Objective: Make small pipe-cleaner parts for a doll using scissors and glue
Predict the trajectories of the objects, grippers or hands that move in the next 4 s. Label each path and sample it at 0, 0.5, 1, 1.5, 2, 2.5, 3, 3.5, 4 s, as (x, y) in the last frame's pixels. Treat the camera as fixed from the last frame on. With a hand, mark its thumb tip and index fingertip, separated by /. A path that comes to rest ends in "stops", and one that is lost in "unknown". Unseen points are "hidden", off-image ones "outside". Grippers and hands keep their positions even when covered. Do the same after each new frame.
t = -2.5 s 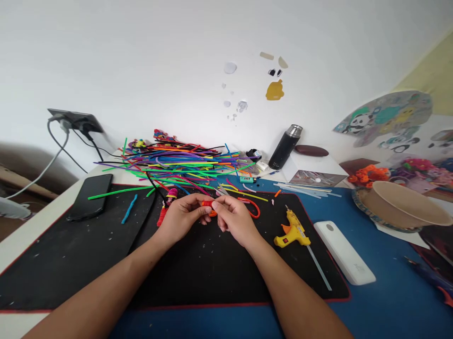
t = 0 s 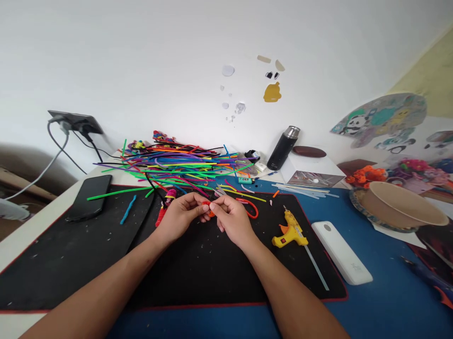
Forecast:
left hand: (213, 206)/(208, 207) (204, 200)/(204, 201) (207, 204)/(208, 204) (208, 203)/(207, 205) (207, 205)/(207, 207) (207, 201)/(205, 205) (215, 212)/(213, 200) (208, 199)/(204, 203) (202, 195)/(209, 197)
right hand: (210, 202)/(212, 209) (212, 199)/(211, 208) (209, 201)/(211, 211) (211, 199)/(213, 210) (209, 202)/(211, 212) (216, 195)/(217, 206) (213, 197)/(217, 211) stops

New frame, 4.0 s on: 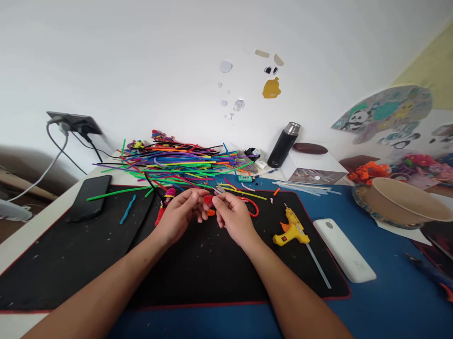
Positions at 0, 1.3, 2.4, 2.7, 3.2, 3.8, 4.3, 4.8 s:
left hand: (200, 193)/(208, 196) (210, 203)/(208, 201) (207, 204)/(204, 206) (208, 203)/(206, 204) (210, 202)/(206, 207) (210, 203)/(210, 199) (211, 207)/(212, 199) (206, 201)/(209, 196)

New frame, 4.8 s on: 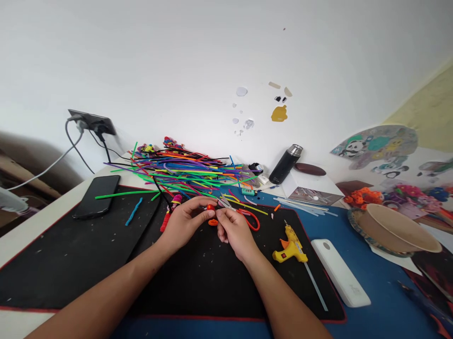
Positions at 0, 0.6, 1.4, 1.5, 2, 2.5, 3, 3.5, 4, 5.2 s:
left hand: (215, 211)/(217, 206) (217, 217)/(219, 208) (218, 218)/(214, 215) (218, 218)/(214, 214) (216, 216)/(216, 212) (217, 218)/(218, 215) (218, 219)/(218, 206) (217, 213)/(214, 210) (214, 210)/(216, 205) (220, 216)/(214, 216)
right hand: (216, 209)/(214, 219) (218, 208)/(217, 216) (216, 212)/(217, 219) (217, 211)/(218, 219) (217, 211)/(216, 217) (215, 214)/(217, 218) (219, 210)/(218, 215) (218, 209)/(217, 216) (222, 205)/(221, 213) (216, 217)/(214, 220)

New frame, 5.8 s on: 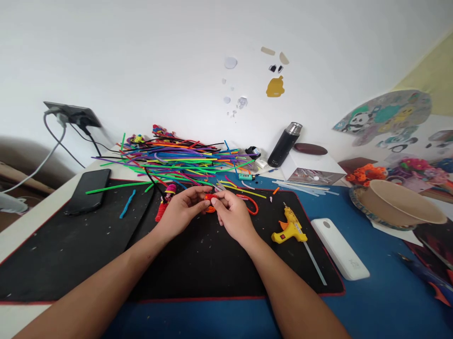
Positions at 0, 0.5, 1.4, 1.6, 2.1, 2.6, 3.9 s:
left hand: (214, 201)/(213, 191) (213, 199)/(209, 198) (207, 196)/(206, 196) (207, 197)/(206, 197) (207, 198)/(207, 198) stops

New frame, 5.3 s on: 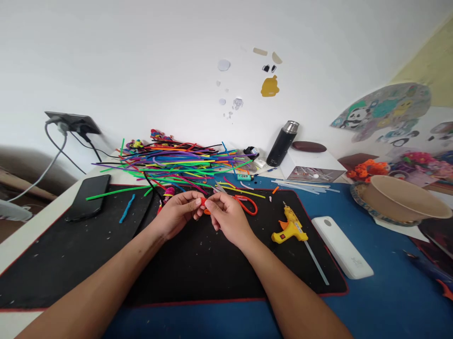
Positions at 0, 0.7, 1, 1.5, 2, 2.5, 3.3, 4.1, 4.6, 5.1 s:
small red coiled pipe-cleaner piece: (203, 202) (213, 224) stops
left hand: (204, 200)/(204, 202) (211, 222)/(213, 225) (212, 221)/(213, 226) (176, 174)/(178, 174) (191, 185)/(194, 185) (193, 181)/(195, 184) (147, 169)/(150, 170) (169, 177)/(169, 178) (166, 166)/(166, 167) (168, 156)/(169, 158)
right hand: (204, 200)/(207, 206) (215, 191)/(214, 200) (215, 191)/(215, 200) (217, 192)/(216, 200) (221, 189)/(220, 196) (218, 191)/(217, 199) (213, 198)/(213, 206) unknown

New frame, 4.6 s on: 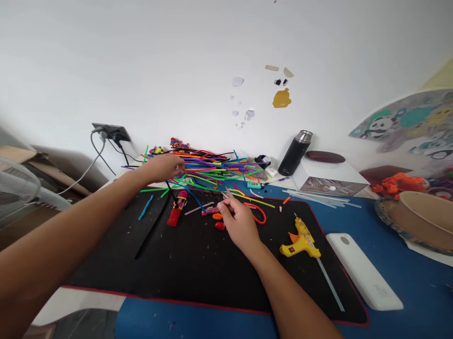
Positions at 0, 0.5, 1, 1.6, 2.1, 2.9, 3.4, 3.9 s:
dark pink pipe cleaner: hidden hidden hidden (210, 220) (173, 193) hidden hidden hidden
left hand: (181, 171)/(182, 172) (184, 162)/(185, 164) unknown
right hand: (220, 204)/(219, 212) (223, 201)/(222, 209) (237, 190)/(234, 198) (231, 194)/(228, 201) (225, 200)/(223, 207) (218, 204)/(217, 211) (213, 210)/(212, 214) (241, 188)/(237, 196)

